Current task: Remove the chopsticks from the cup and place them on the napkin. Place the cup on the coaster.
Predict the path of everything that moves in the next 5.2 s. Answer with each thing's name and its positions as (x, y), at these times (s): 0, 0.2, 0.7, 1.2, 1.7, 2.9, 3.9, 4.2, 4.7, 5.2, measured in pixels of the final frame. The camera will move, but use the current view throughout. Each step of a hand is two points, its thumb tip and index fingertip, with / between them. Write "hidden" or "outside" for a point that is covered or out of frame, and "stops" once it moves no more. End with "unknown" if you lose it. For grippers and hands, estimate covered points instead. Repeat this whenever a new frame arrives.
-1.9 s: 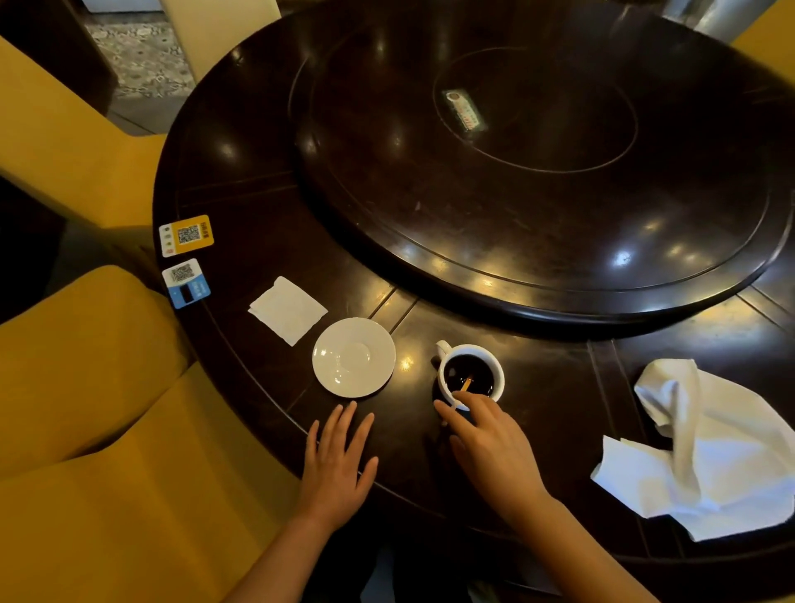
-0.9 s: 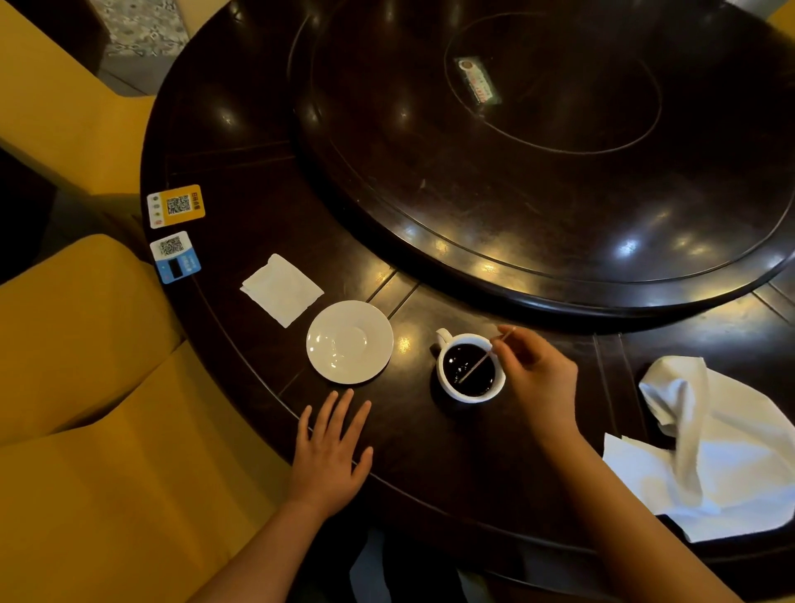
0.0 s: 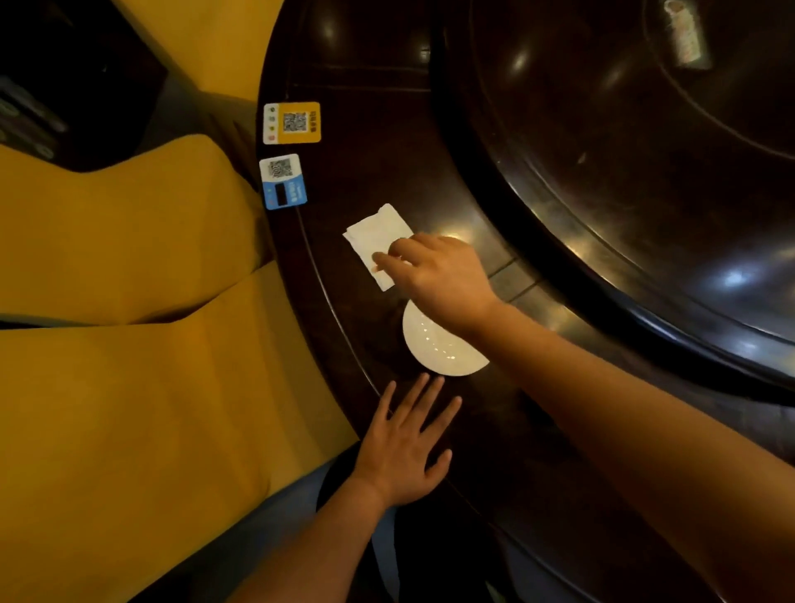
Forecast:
wooden stir stick: (388, 265) (376, 271) (362, 255) (366, 258) stops
white coffee cup: (593, 389) (593, 389) (593, 389) (593, 389) (593, 389) (579, 382) (454, 318) (452, 317) (453, 318) (461, 322)
left hand: (446, 450)/(450, 391) (446, 453)/(450, 392) (447, 452)/(449, 391) (446, 454)/(450, 397) (443, 454)/(443, 406) (443, 447)/(450, 394) stops
right hand: (391, 270)/(382, 258) (359, 291)/(351, 282) (340, 280)/(328, 261) (352, 302)/(347, 279) (397, 322)/(400, 290) (548, 413)/(595, 339) (437, 351)/(454, 275) (437, 348)/(451, 271) (434, 350)/(454, 274) (482, 370)/(500, 322)

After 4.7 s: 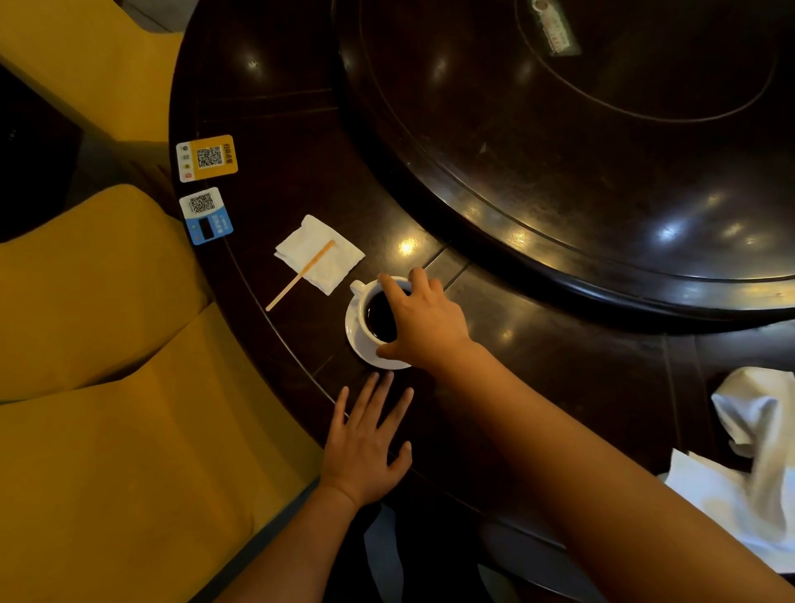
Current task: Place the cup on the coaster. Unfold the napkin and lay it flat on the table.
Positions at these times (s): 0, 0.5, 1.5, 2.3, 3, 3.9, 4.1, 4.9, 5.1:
white cloth napkin: (745, 479) (745, 479) (760, 474) (684, 463) (656, 443) outside outside (609, 335) (615, 361)
left hand: (407, 441)/(405, 384) (406, 436)/(404, 383) (680, 484)/(698, 468) (700, 387)/(707, 376) (673, 329)/(690, 333) unknown
right hand: (377, 348)/(382, 272) (420, 356)/(430, 308) (722, 529)/(734, 490) (704, 401)/(702, 395) outside unknown

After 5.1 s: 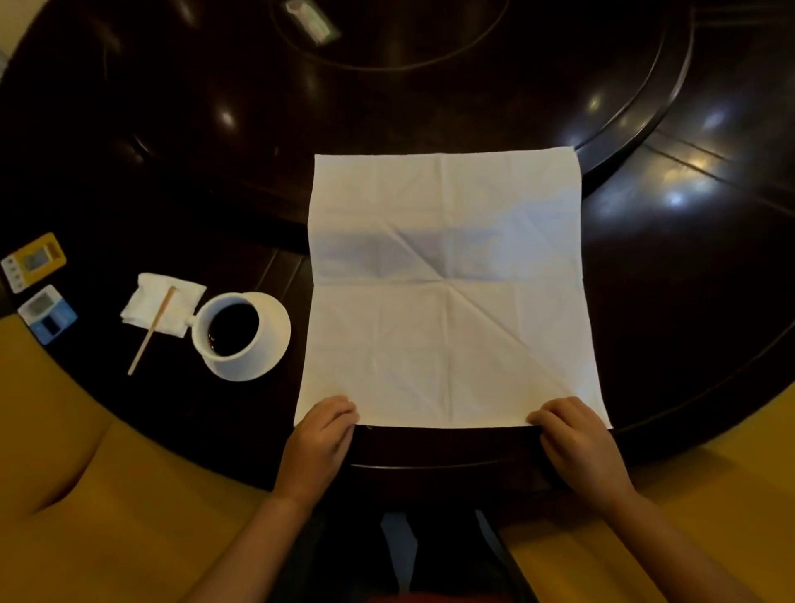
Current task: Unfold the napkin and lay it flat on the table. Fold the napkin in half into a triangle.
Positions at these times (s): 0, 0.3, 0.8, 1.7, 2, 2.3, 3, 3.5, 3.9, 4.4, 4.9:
white cloth napkin: (447, 283) (446, 315) (438, 325) (438, 325) (438, 325) (438, 325) (438, 325) (438, 330) (428, 321) (399, 285) (383, 287)
left hand: (357, 419)/(356, 418) (346, 470)/(349, 457) (427, 430)/(429, 386) (416, 327)/(407, 289) (386, 327)/(364, 286) (387, 336)/(364, 295) (487, 439)/(487, 389) (497, 428)/(495, 381) (433, 367)/(444, 360) (326, 275)/(300, 249) (392, 320)/(360, 284)
right hand: (542, 437)/(535, 422) (548, 476)/(539, 460) (460, 429)/(464, 384) (435, 326)/(436, 291) (498, 296)/(506, 257) (504, 304)/(513, 262) (597, 513)/(552, 444) (564, 424)/(557, 418) (468, 314)/(464, 308) (353, 205)/(350, 203) (329, 196)/(330, 193)

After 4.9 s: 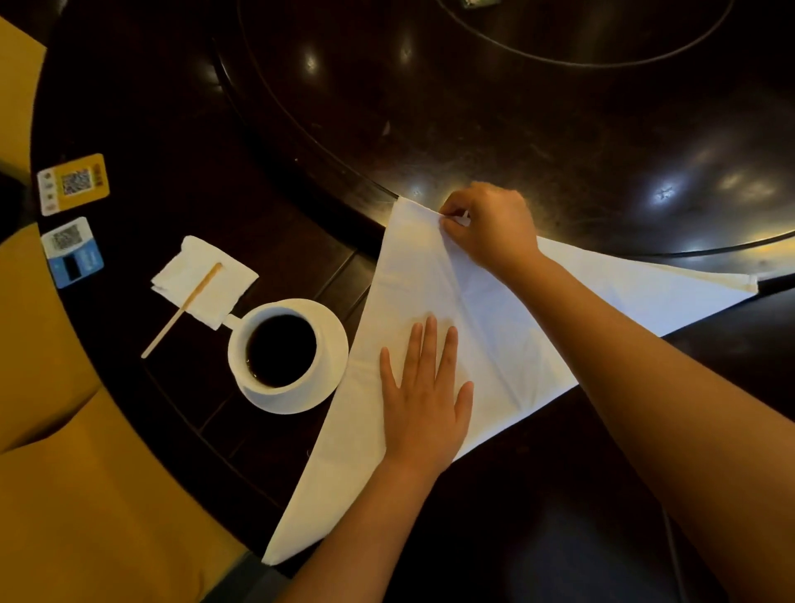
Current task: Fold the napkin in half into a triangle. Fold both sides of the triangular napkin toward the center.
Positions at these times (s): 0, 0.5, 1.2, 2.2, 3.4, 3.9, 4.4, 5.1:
white cloth napkin: (466, 336) (473, 340) (569, 500) stops
left hand: (470, 384)/(443, 328) (474, 384)/(449, 327) (521, 518)/(526, 449) (541, 538)/(516, 440) (352, 499)/(337, 437) (507, 481)/(480, 410) (494, 519)/(463, 439) (530, 542)/(510, 459)
right hand: (440, 210)/(441, 204) (496, 387)/(497, 336) (546, 549)/(569, 496) (697, 552)/(736, 496) (528, 507)/(548, 444) (511, 417)/(524, 365) (501, 383)/(515, 334) (610, 487)/(644, 446)

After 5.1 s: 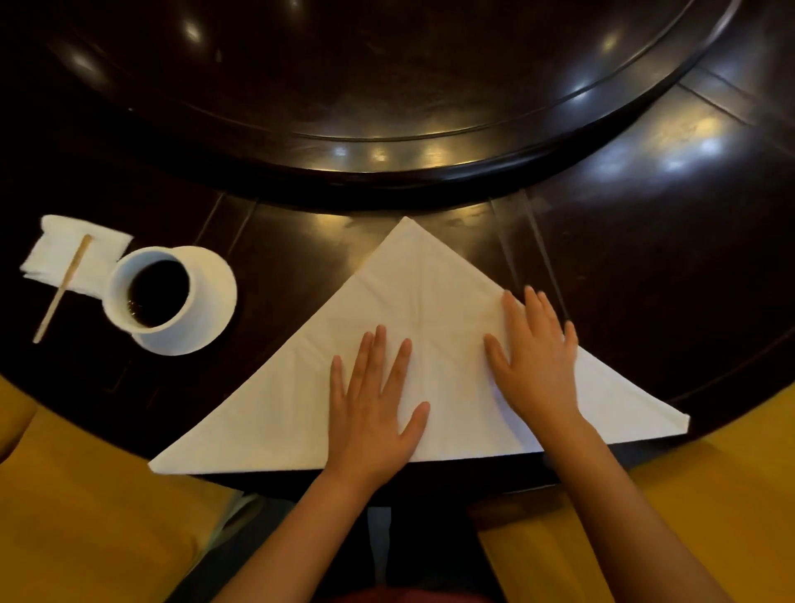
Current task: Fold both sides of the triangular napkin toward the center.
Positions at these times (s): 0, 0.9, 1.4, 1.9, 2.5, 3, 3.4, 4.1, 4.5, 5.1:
white cloth napkin: (416, 367) (429, 379) (419, 384) (382, 360) (383, 360) (383, 360) (383, 360) (383, 360) (383, 360) (377, 364)
left hand: (430, 396)/(404, 337) (458, 392)/(437, 334) (450, 377)/(422, 324) (441, 378)/(419, 321) (448, 383)/(426, 333) (449, 436)/(440, 380) (448, 437)/(433, 377) (411, 449)/(403, 391) (261, 432)/(223, 398) (158, 456)/(154, 443)
right hand: (492, 336)/(515, 295) (624, 422)/(627, 386) (515, 296)/(505, 309) (422, 234)/(432, 247) (411, 282)/(405, 235) (416, 283)/(417, 232) (461, 399)/(459, 334) (415, 327)/(398, 282) stops

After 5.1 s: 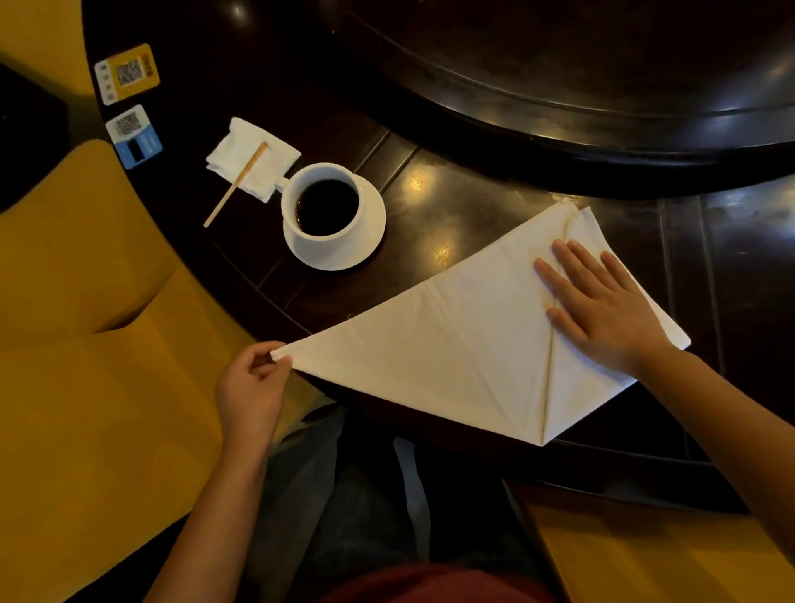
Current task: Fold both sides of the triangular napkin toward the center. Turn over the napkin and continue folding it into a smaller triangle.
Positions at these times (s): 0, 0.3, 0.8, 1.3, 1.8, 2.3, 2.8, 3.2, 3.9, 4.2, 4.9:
white cloth napkin: (509, 329) (524, 323) (564, 318) (557, 315) (548, 319) (548, 319) (548, 319) (548, 319) (548, 319) (546, 325) (667, 175)
left hand: (284, 354)/(283, 342) (336, 307)/(339, 288) (500, 277)/(513, 266) (511, 276)/(507, 235) (512, 309)/(507, 255) (529, 364)/(561, 320) (532, 412)/(556, 357) (517, 308)/(502, 249) (496, 268)/(482, 231) (503, 260)/(492, 234) (557, 131)/(572, 126)
right hand: (548, 307)/(541, 257) (510, 305)/(513, 247) (507, 283)/(506, 275) (561, 208)/(566, 209) (550, 238)/(546, 198) (556, 253)/(548, 210) (555, 252)/(548, 209) (553, 253)/(548, 208) (607, 268)/(630, 230) (609, 272)/(623, 264) (768, 174)/(772, 165)

